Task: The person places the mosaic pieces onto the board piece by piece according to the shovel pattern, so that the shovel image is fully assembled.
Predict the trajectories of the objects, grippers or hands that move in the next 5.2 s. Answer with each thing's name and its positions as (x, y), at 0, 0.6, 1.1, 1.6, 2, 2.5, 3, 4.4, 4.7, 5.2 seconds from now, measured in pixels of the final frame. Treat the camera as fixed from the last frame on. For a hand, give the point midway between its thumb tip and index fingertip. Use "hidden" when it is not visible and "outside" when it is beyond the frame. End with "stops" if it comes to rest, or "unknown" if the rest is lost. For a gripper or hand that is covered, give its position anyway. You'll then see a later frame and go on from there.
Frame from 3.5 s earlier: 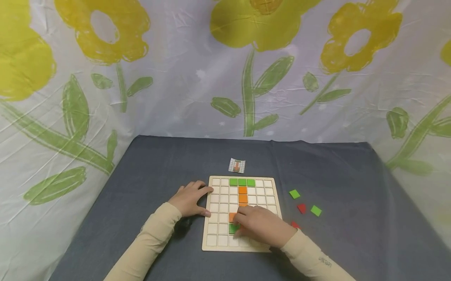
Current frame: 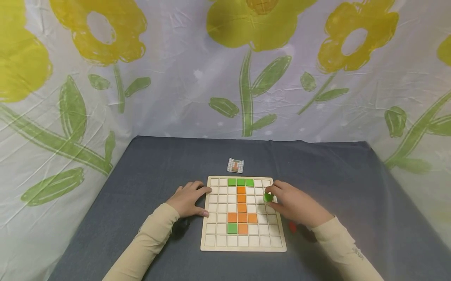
green square tile: (268, 197) (257, 218) (253, 228) stops
green square tile: (315, 210) (315, 210) (315, 210) (315, 210) (315, 210) (314, 209) (313, 208) (283, 202) (266, 214) (247, 236)
right hand: (261, 199) (251, 219) (248, 227) (248, 227) (248, 226) (282, 210) (302, 208) (274, 203) (260, 214) (245, 236)

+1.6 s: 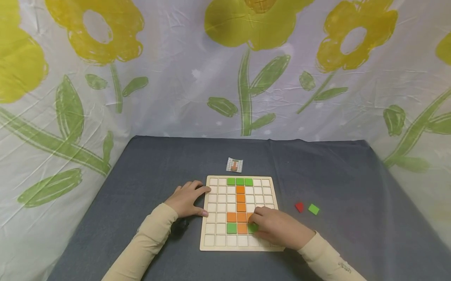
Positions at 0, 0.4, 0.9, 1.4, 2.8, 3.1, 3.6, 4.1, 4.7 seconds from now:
green square tile: (314, 209) (314, 209) (313, 208) (312, 208) (282, 202) (265, 213) (246, 236) (243, 240) (242, 240)
right hand: (247, 227) (247, 226) (281, 210) (301, 207) (273, 202) (259, 214) (244, 236) (241, 240) (239, 238)

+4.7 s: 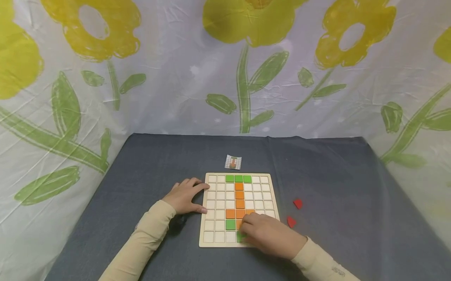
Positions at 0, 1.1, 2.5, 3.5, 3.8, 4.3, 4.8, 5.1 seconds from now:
red quarter-circle tile: (298, 204) (299, 201) (273, 214) (253, 236) stops
right hand: (238, 234) (290, 202) (265, 215) (245, 237) (245, 236) (259, 221) (284, 220) (282, 221)

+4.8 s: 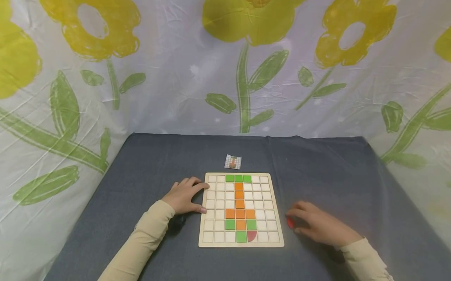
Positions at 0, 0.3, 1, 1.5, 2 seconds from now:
red quarter-circle tile: (290, 222) (290, 222) (284, 213) (250, 219) (232, 233)
right hand: (284, 220) (282, 221) (274, 213) (244, 220) (228, 235)

